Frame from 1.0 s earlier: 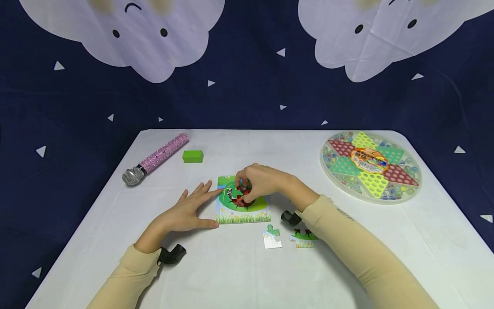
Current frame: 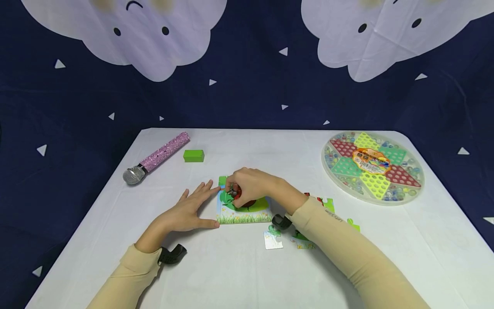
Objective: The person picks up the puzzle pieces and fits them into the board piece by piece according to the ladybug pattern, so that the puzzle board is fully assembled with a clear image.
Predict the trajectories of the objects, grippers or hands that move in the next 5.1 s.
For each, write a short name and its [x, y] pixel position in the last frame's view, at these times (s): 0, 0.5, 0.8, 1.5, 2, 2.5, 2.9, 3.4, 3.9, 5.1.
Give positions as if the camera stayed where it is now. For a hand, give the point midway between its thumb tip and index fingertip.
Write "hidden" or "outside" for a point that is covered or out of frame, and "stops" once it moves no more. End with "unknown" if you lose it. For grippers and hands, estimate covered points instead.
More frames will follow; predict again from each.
right hand: [232, 200] [230, 200] [230, 201] [230, 201] [229, 200] [228, 200] [228, 202] [234, 193] [259, 186] [301, 200]

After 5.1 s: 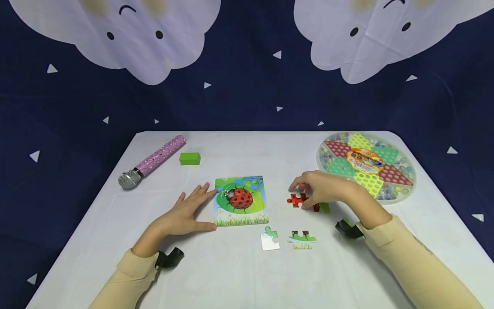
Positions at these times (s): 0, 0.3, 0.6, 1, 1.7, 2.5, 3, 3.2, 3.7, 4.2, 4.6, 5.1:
red black-spotted puzzle piece: [296, 201] [296, 201] [295, 199] [291, 196] [287, 195] [286, 197] [286, 197] [286, 198] [286, 198] [279, 194] [267, 192] [253, 194]
right hand: [297, 201] [297, 202] [296, 202] [293, 199] [287, 196] [290, 202] [290, 201] [289, 200] [289, 198] [282, 195] [271, 193] [257, 196]

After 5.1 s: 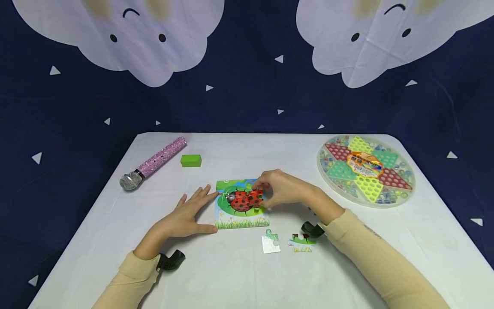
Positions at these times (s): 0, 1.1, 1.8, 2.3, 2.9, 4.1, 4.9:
red black-spotted puzzle piece: [255, 197] [243, 200] stops
right hand: [258, 199] [243, 202] [243, 202] [243, 202] [242, 203] [241, 203] [259, 197]

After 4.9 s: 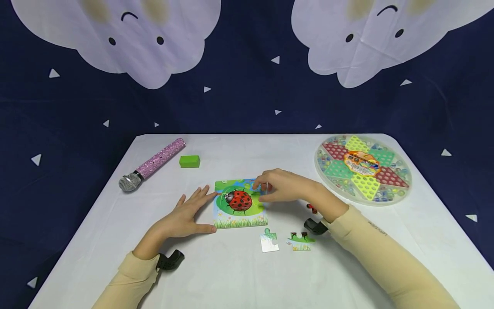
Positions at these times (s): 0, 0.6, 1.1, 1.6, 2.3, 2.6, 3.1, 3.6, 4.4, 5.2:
red and green puzzle piece: [313, 208] [313, 208] [313, 208] [313, 208] [319, 206] [318, 206] [318, 206] [312, 204] [288, 194] [260, 193]
right hand: [257, 197] [287, 195] [309, 199] [316, 205] [319, 208] [319, 208] [319, 209] [313, 208] [291, 197] [264, 196]

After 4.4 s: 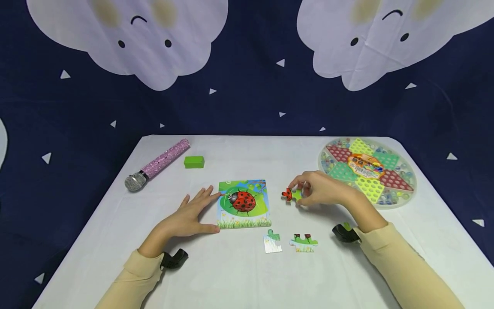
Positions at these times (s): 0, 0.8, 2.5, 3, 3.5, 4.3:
red and green puzzle piece: [292, 195] [264, 194] [258, 200] stops
right hand: [294, 198] [268, 197] [258, 204] stops

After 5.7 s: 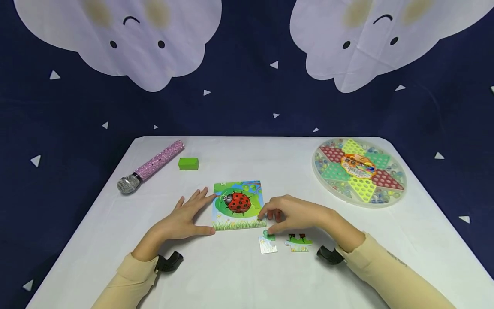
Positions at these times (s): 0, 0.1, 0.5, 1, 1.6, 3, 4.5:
pale blue and green corner puzzle piece: [268, 243] [268, 243] [268, 243] [268, 243] [267, 242] [260, 235] [235, 214]
right hand: [264, 228] [264, 231] [265, 237] [266, 243] [268, 246] [261, 236] [236, 215]

